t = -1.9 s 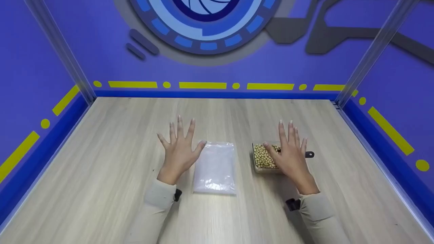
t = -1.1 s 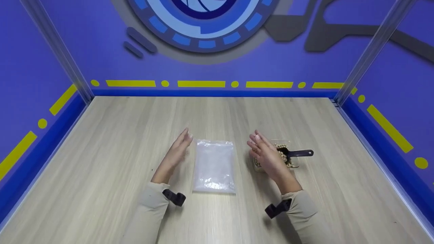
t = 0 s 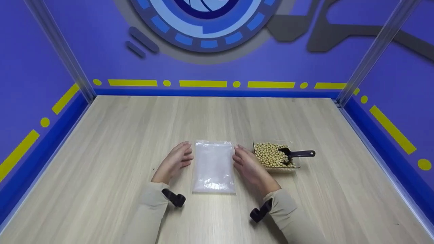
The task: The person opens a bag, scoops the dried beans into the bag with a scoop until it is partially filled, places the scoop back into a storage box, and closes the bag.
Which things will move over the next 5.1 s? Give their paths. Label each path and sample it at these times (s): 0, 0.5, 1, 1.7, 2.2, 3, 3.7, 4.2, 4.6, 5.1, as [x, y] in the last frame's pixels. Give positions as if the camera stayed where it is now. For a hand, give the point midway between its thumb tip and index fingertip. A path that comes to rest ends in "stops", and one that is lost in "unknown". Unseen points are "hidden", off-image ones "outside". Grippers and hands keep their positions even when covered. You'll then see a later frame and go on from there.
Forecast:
left hand: [191, 146] [194, 150] [198, 152] [200, 154] [201, 150] [204, 144] [212, 143] [217, 146] stops
right hand: [239, 151] [233, 153] [229, 153] [229, 157] [230, 153] [235, 151] [241, 152] [242, 152] [239, 157] [239, 158]

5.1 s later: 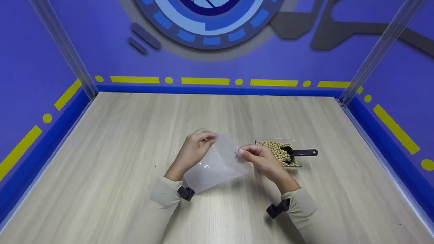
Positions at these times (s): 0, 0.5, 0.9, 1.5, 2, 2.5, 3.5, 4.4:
left hand: [220, 141] [223, 144] [232, 154] [231, 155] [231, 155] [232, 156] stops

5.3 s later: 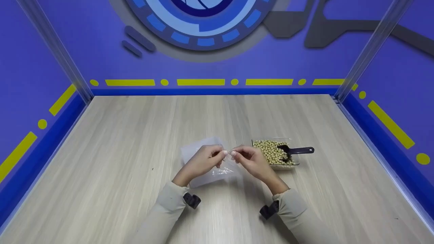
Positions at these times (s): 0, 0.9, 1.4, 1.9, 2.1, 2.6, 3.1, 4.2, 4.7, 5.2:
left hand: [227, 160] [227, 163] [224, 166] [222, 169] [221, 170] [218, 171] [217, 166] [230, 155] stops
right hand: [234, 157] [238, 154] [239, 151] [241, 149] [243, 148] [246, 147] [247, 149] [241, 153] [241, 151] [247, 146]

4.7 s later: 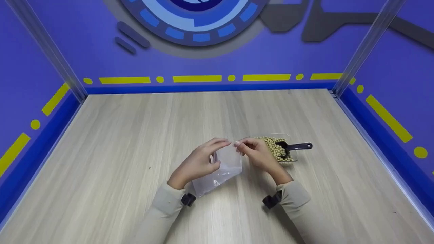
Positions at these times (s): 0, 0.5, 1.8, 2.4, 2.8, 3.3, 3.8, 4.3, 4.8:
right hand: [239, 149] [245, 143] [288, 148] [290, 152] [288, 153] [290, 154] [287, 151] stops

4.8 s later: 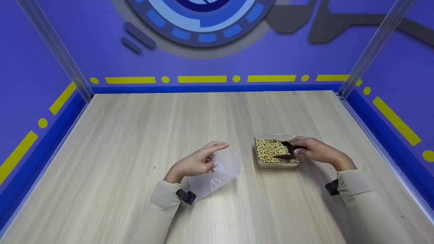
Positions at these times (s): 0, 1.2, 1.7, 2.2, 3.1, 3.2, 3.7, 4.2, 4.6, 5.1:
black plastic scoop: [288, 149] [284, 148] [283, 146] [284, 144] [267, 142] [263, 144] [252, 148] [246, 150] stops
right hand: [293, 150] [294, 149] [294, 149] [295, 147] [278, 145] [275, 146] [264, 149] [259, 150] stops

